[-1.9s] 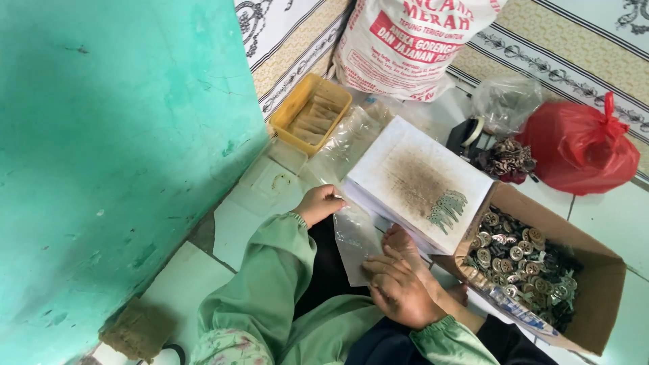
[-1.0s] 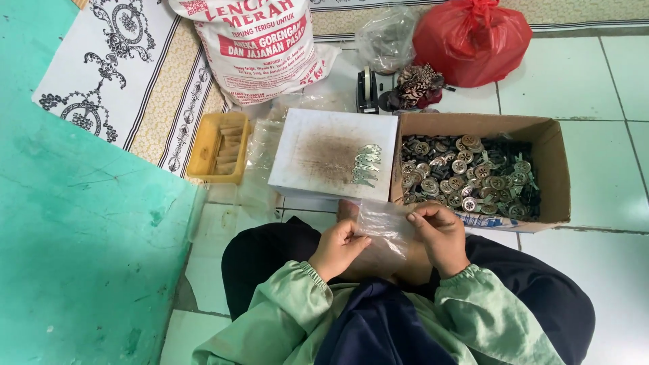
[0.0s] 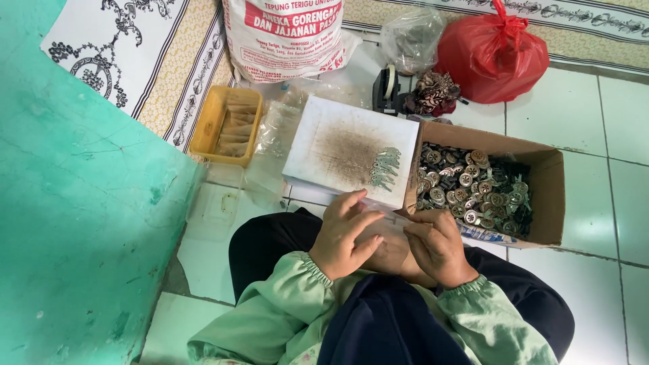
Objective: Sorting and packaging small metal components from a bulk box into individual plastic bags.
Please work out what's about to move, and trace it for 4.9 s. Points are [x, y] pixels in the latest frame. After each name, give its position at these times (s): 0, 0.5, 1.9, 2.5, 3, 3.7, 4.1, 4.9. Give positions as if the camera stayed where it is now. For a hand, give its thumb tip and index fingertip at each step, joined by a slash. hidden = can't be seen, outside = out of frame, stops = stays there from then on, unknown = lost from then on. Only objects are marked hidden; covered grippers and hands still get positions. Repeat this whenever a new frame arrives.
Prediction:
small clear plastic bag: [388, 231] [367, 224] [381, 179] [361, 162] [366, 169] [374, 158] [371, 163] [375, 158]
small silver metal clip: hidden hidden hidden [385, 192] [398, 176] hidden hidden hidden
left hand: [382, 235]/[383, 211] [354, 207]/[353, 209] [365, 169]/[379, 157] [342, 152]/[357, 133] [348, 157]/[363, 141] [350, 156]/[365, 139] [352, 157]/[366, 139] [354, 154]/[371, 133]
right hand: [405, 228]/[404, 226] [381, 237]/[380, 215] [391, 163]/[388, 152] [383, 210]/[391, 195] [406, 183]/[404, 175] [394, 194]/[392, 193] [389, 204]/[386, 205] [410, 151]/[410, 140]

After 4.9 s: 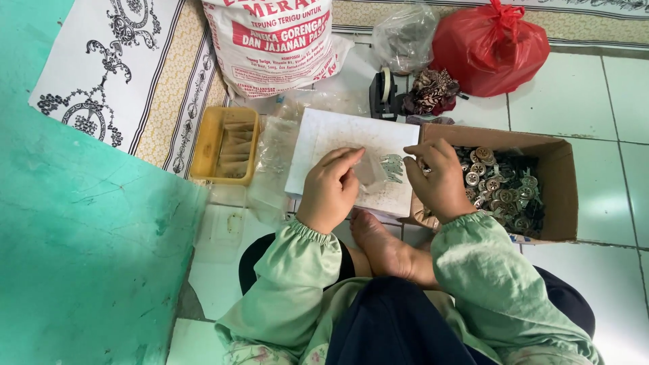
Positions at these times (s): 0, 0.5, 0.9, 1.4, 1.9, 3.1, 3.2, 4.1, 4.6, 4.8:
small silver metal clip: hidden hidden [382, 188] [367, 184] [352, 179] hidden hidden hidden hidden hidden
small silver metal clip: hidden hidden hidden hidden hidden [392, 167] [368, 168] hidden hidden hidden
small silver metal clip: hidden hidden hidden hidden hidden hidden hidden [385, 171] [380, 157] hidden
right hand: [407, 159]/[405, 148] [388, 192]/[391, 184] [382, 209]/[390, 188] [391, 205]/[388, 206] [380, 160]/[376, 150] [411, 173]/[392, 169] [387, 168]/[377, 172] [399, 170]/[398, 166] [396, 159]/[389, 155] [386, 151]/[384, 137]

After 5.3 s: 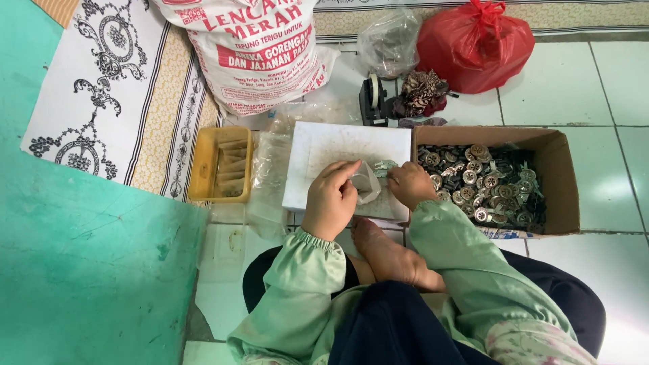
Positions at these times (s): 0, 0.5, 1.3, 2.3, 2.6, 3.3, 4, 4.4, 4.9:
small silver metal clip: hidden hidden hidden hidden hidden [385, 170] [393, 155] [360, 167] hidden
left hand: [347, 182]/[359, 158] [341, 190]/[353, 167] [341, 174]/[354, 146] [344, 183]/[354, 161] [348, 178]/[361, 160] [336, 186]/[347, 164] [344, 186]/[355, 163] [346, 181]/[357, 159] [339, 184]/[350, 162]
right hand: [390, 181]/[392, 173] [394, 185]/[397, 181] [402, 153]/[398, 146] [404, 166]/[393, 161] [370, 169]/[363, 161] [393, 176]/[395, 168] [406, 161]/[397, 154] [364, 169]/[364, 169] [391, 178]/[397, 168]

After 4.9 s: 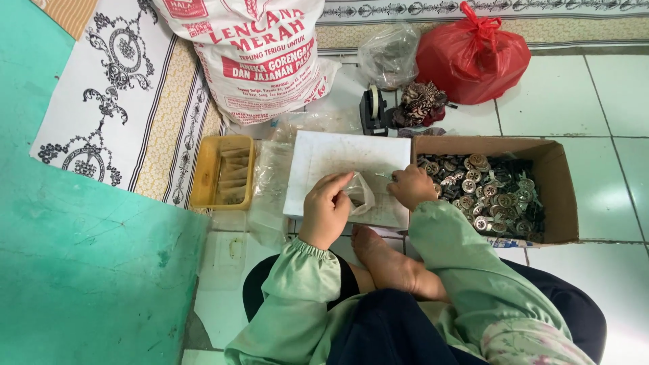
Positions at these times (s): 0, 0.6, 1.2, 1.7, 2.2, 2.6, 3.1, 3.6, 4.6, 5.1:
small clear plastic bag: [360, 195] [361, 203] [361, 208] [362, 209] [365, 203] [385, 212] [390, 195] [386, 207] stops
small silver metal clip: [384, 175] [385, 178] [400, 178] [367, 197] hidden hidden hidden hidden hidden hidden
left hand: [340, 192]/[351, 170] [342, 204]/[354, 181] [345, 209]/[357, 185] [345, 204]/[358, 184] [337, 200]/[357, 197] [356, 184]/[370, 183] [373, 214]/[376, 209] [372, 259]/[369, 255] [383, 205]/[385, 180] [383, 203]/[384, 177]
right hand: [391, 186]/[397, 176] [390, 185]/[394, 177] [408, 181]/[413, 184] [386, 193]/[374, 190] [381, 201]/[390, 196] [405, 185]/[401, 180] [409, 209]/[406, 206] [399, 258]/[399, 247] [388, 202]/[389, 178] [387, 200]/[387, 176]

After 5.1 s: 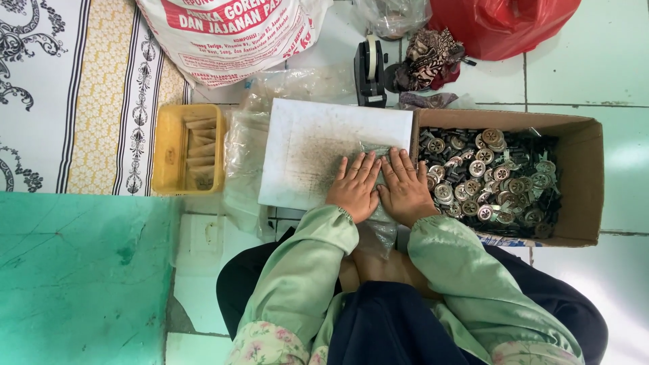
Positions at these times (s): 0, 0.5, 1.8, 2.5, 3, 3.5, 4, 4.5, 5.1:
left hand: [375, 193]/[380, 162] [374, 208]/[379, 181] [362, 231]/[361, 222] [356, 211]/[358, 206] [367, 223]/[366, 210] [370, 228]/[364, 217] [369, 227]/[366, 224] [366, 215]/[363, 214] [364, 206]/[362, 207]
right hand: [381, 188]/[384, 159] [384, 189]/[387, 160] [396, 220]/[398, 217] [397, 205]/[408, 210] [390, 208]/[399, 207] [379, 227]/[380, 217] [385, 233]/[384, 226] [396, 214]/[395, 209] [398, 208]/[408, 201]

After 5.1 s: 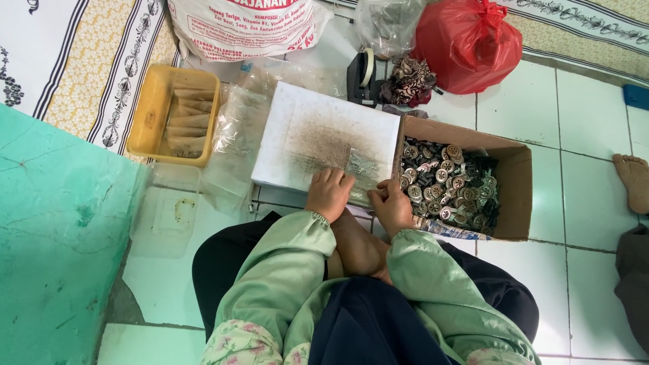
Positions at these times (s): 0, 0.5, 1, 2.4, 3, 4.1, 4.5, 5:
left hand: [349, 184]/[348, 183] [355, 198]/[351, 195] [357, 189]/[355, 184] [352, 209]/[366, 181] [359, 205]/[363, 179] [363, 195]/[365, 172] stops
right hand: [371, 195]/[380, 189] [365, 203]/[368, 193] [376, 193]/[376, 190] [355, 214]/[370, 178] [364, 214]/[370, 180] [358, 98]/[360, 103] [371, 91]/[371, 93] [369, 106]/[374, 101]

